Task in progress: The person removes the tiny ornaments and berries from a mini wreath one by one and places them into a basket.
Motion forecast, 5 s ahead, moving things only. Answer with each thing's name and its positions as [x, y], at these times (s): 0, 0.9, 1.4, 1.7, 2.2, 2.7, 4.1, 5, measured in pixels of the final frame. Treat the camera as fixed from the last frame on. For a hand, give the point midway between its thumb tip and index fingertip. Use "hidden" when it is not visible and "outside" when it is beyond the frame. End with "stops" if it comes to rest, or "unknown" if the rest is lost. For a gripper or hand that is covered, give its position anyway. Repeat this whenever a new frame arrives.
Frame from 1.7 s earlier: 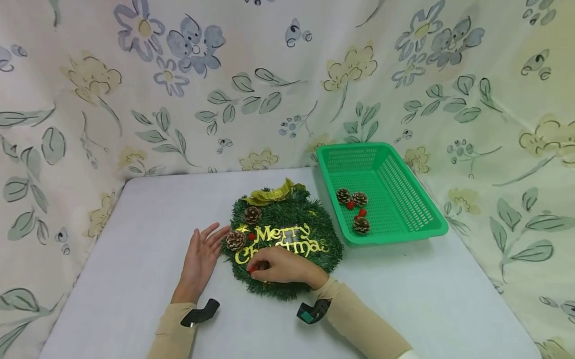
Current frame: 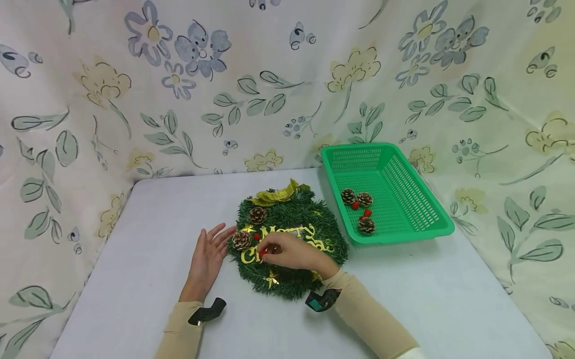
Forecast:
small red berry: [265, 251] [272, 240] [277, 231] [281, 227] [285, 222] [290, 215] [305, 204] [317, 199]
right hand: [259, 257] [268, 245] [273, 235] [278, 230] [281, 225] [286, 219] [301, 207] [314, 201]

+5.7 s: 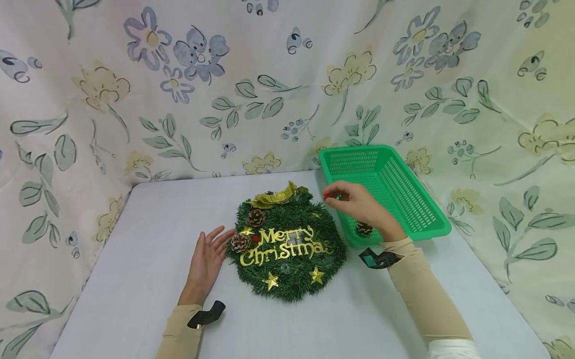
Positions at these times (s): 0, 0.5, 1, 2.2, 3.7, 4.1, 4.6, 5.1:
small red berry: [326, 196] [333, 193] [339, 188] [348, 174] [358, 168] [357, 172] [353, 175] [352, 179]
right hand: [323, 198] [330, 194] [335, 189] [345, 175] [355, 169] [355, 172] [351, 175] [349, 178]

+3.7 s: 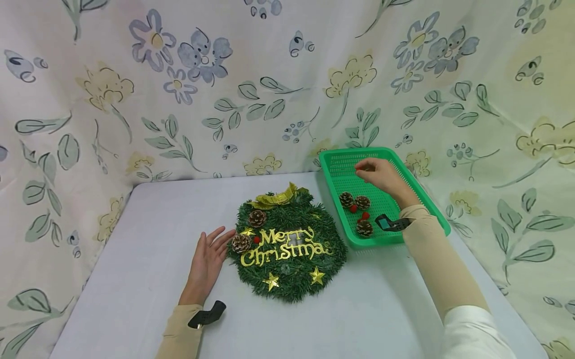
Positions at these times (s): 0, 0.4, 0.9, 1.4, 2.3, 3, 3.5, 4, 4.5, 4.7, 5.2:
small red berry: [358, 170] [358, 173] [353, 177] [352, 180] [349, 183] [350, 186] [350, 186] hidden hidden hidden hidden
right hand: [356, 170] [356, 174] [351, 176] [349, 179] [347, 184] [348, 185] [348, 185] [347, 182] [343, 179] [340, 177] [329, 173]

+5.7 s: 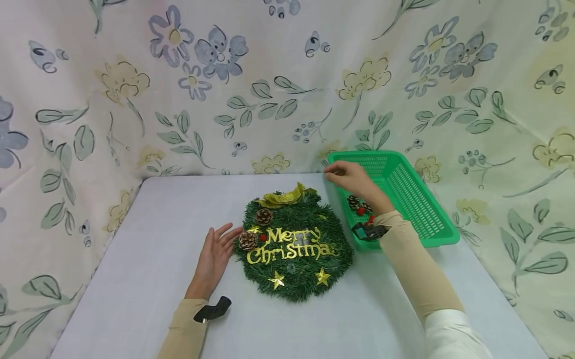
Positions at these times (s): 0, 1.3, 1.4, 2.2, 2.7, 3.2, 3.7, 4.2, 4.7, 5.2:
right hand: [325, 173] [292, 183] [290, 185] [275, 198] [267, 203] [258, 212] [253, 215] [249, 222] [246, 227] [243, 234]

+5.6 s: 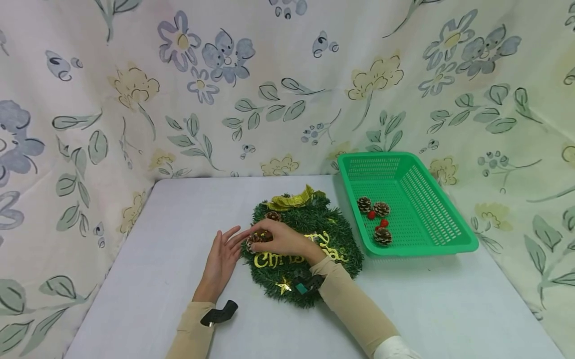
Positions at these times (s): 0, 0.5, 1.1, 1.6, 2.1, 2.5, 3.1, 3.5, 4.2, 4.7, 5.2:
white-tipped pine cone: [256, 241] [256, 241] [256, 242] [256, 242] [256, 241] [257, 239] [258, 237] [259, 236] [259, 235] stops

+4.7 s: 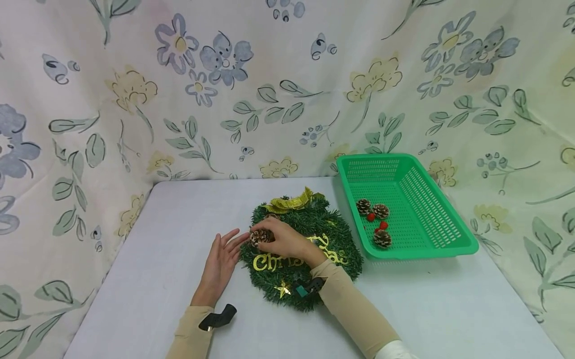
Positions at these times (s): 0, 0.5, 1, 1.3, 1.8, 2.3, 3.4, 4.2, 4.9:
white-tipped pine cone: [260, 237] [261, 234] [266, 232] [269, 230] [275, 226] [282, 222] [291, 213] [300, 206] [306, 201]
right hand: [252, 239] [252, 237] [258, 234] [263, 231] [268, 227] [275, 224] [284, 213] [293, 207] [300, 201]

